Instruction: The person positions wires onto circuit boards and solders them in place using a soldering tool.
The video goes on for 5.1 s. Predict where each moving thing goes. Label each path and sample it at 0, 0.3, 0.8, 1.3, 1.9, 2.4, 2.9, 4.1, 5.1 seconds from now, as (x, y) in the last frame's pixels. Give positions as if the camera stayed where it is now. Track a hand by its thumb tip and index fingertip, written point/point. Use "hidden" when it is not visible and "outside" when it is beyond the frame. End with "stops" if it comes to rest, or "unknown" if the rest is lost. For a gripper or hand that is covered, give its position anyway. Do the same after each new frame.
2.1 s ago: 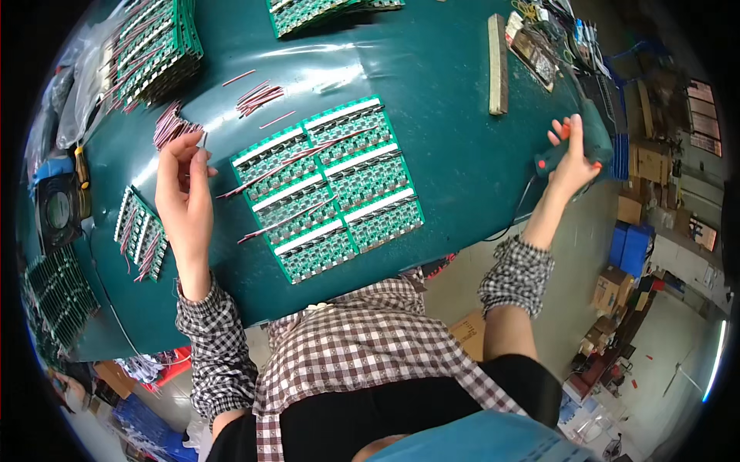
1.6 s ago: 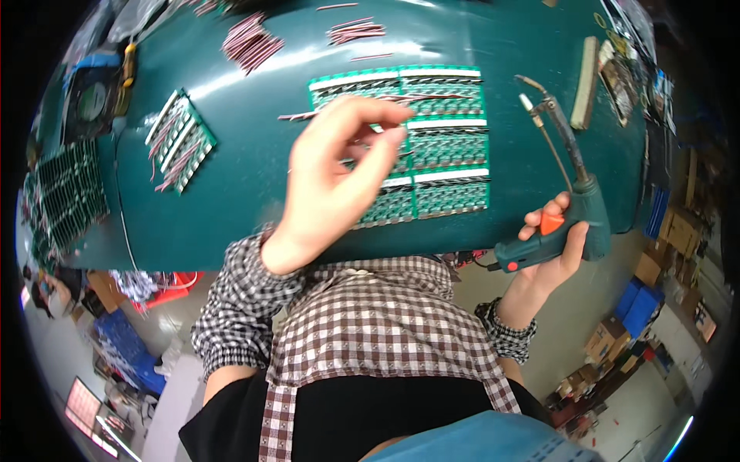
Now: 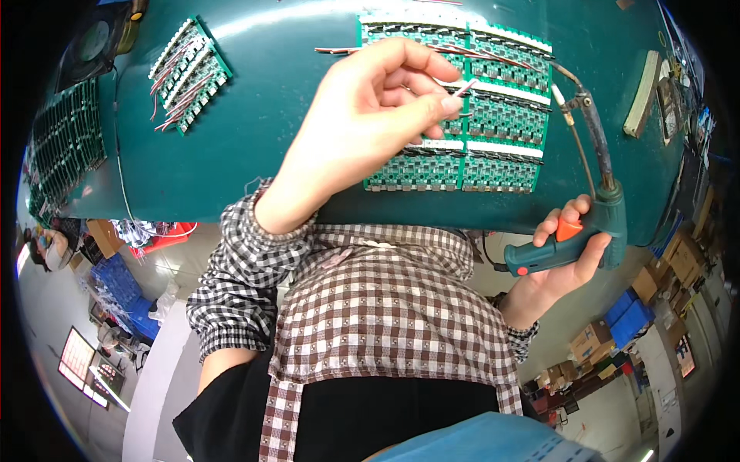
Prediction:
green soldering gun: (608, 210) (611, 224) (609, 233) (599, 230) (590, 234) (579, 233) (573, 231) stops
short red and white wire: (460, 91) (460, 118) (456, 113) (453, 109) hidden hidden hidden hidden hidden
left hand: (452, 101)/(452, 76) (444, 129)/(436, 121) (467, 118)/(469, 112) (456, 111)/(458, 105) (467, 112)/(464, 108) stops
right hand: (611, 241)/(580, 201) (614, 254)/(587, 215) (605, 261)/(584, 221) (594, 257)/(575, 219) (582, 262)/(570, 225) (566, 260)/(563, 225) (556, 259)/(556, 227) (544, 259)/(550, 229) (552, 263)/(555, 231)

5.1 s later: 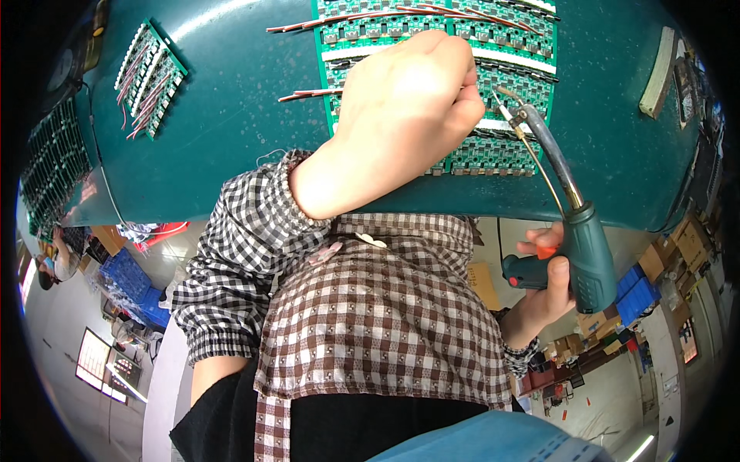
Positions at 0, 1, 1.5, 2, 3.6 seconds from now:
right hand: (559, 260)/(564, 219) (548, 260)/(552, 228) unknown

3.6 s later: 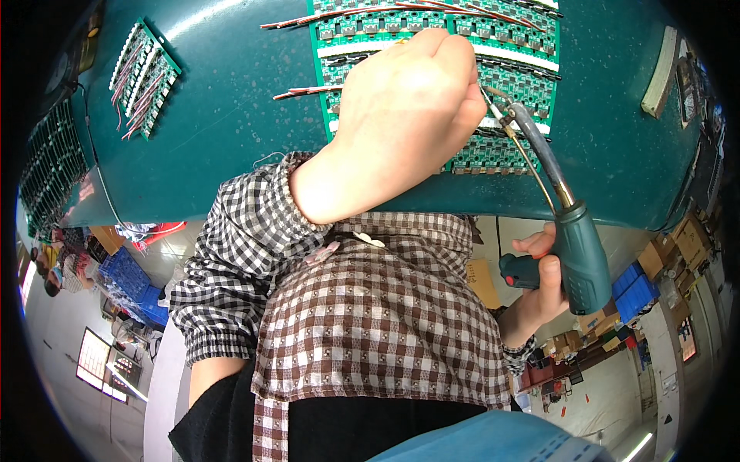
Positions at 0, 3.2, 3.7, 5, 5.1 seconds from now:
green soldering gun: hidden (579, 230) (639, 157) (619, 140) (621, 144)
left hand: (456, 81)/(458, 80) (456, 81)/(459, 78) (422, 105)/(445, 63) outside outside

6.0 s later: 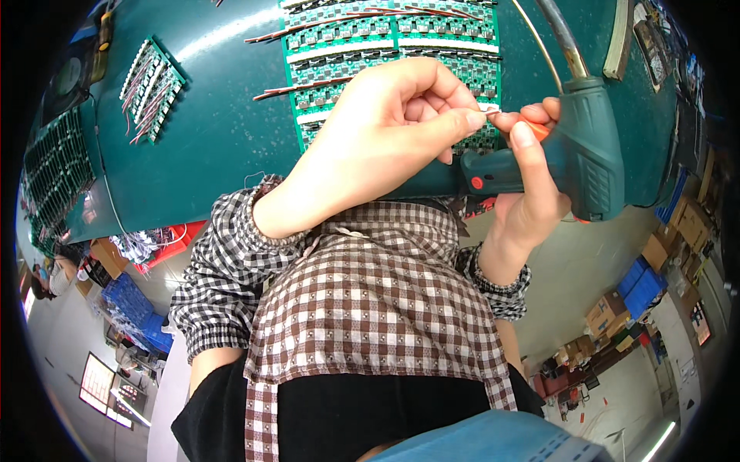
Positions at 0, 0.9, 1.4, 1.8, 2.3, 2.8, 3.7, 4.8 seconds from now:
green soldering gun: (586, 111) (590, 124) (564, 238) (565, 237) (562, 233) (560, 232) (562, 235) (576, 226)
short red and white wire: (488, 110) (487, 111) (472, 84) (458, 62) (458, 64) (457, 64) (457, 68) (470, 76)
right hand: (519, 129)/(547, 97) (543, 144)/(551, 117) (523, 262)/(535, 218) (522, 259)/(535, 218) (517, 257)/(534, 215) (517, 256)/(530, 219) (522, 256)/(535, 217) (541, 243)/(542, 208)

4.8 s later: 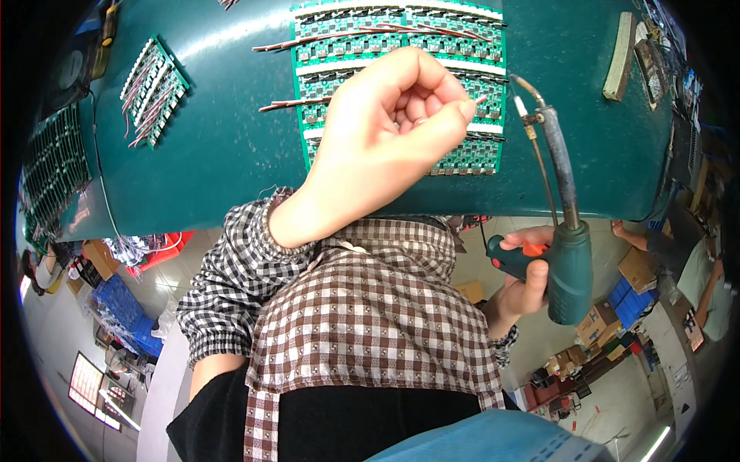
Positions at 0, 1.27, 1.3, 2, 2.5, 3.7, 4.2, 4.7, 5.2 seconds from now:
green soldering gun: (571, 245) (599, 108) (601, 111) (596, 154) (633, 162) (588, 164) (570, 157) (573, 151) (558, 164)
short red and white wire: (478, 102) (501, 111) (504, 112) (469, 90) (446, 77) (435, 52) (441, 18) (444, 5) (436, 22)
left hand: (463, 114)/(458, 107) (485, 130)/(476, 120) (486, 129)/(478, 119) (404, 81)/(401, 84) (439, 88)/(433, 82) (422, 64)/(427, 47) (429, 31)/(436, 28) (430, 16)/(439, 9) (418, 27)/(435, 32)
right hand: (538, 262)/(539, 227) (512, 127)/(556, 99) (515, 125)/(559, 99) (576, 162)/(552, 128) (631, 185)/(610, 147) (583, 202)/(550, 154) (565, 193)/(529, 149) (570, 195)/(530, 144) (554, 206)/(516, 162)

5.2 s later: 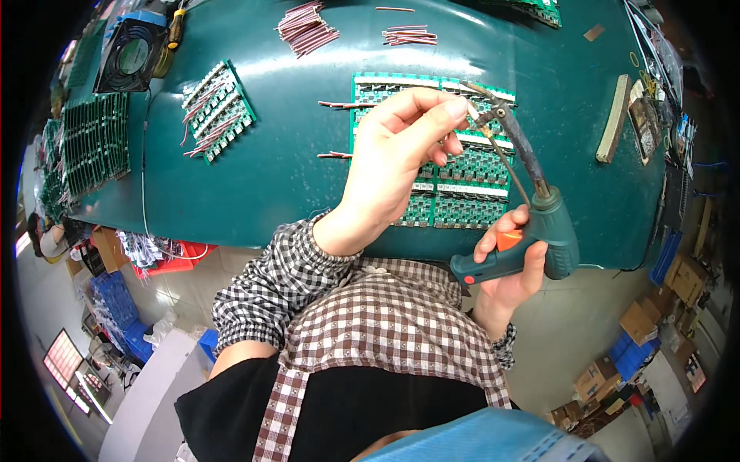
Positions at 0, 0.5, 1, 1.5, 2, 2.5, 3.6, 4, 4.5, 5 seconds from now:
green soldering gun: (549, 213) (611, 230) (639, 255) (639, 237) (635, 212) (660, 215) (669, 264) (629, 243) (592, 246) (584, 245)
short red and white wire: (465, 102) (462, 109) (466, 151) (449, 134) (456, 144) (452, 145) (448, 147) (430, 138) (429, 153) (448, 153)
left hand: (452, 105)/(463, 108) (451, 114)/(456, 103) (466, 168)/(461, 154) (444, 148)/(441, 120) (453, 158)/(447, 130) (448, 158)/(445, 130) (439, 161)/(438, 150) (418, 144)/(416, 136) (442, 150)/(437, 142) (450, 151)/(449, 146)
right hand: (545, 246)/(516, 212) (606, 252)/(588, 218) (627, 258)/(627, 243) (630, 251)/(652, 239) (630, 237)/(648, 213) (647, 212)/(652, 211) (659, 266)/(655, 249) (622, 267)/(608, 233) (583, 273)/(567, 239) (576, 272)/(561, 243)

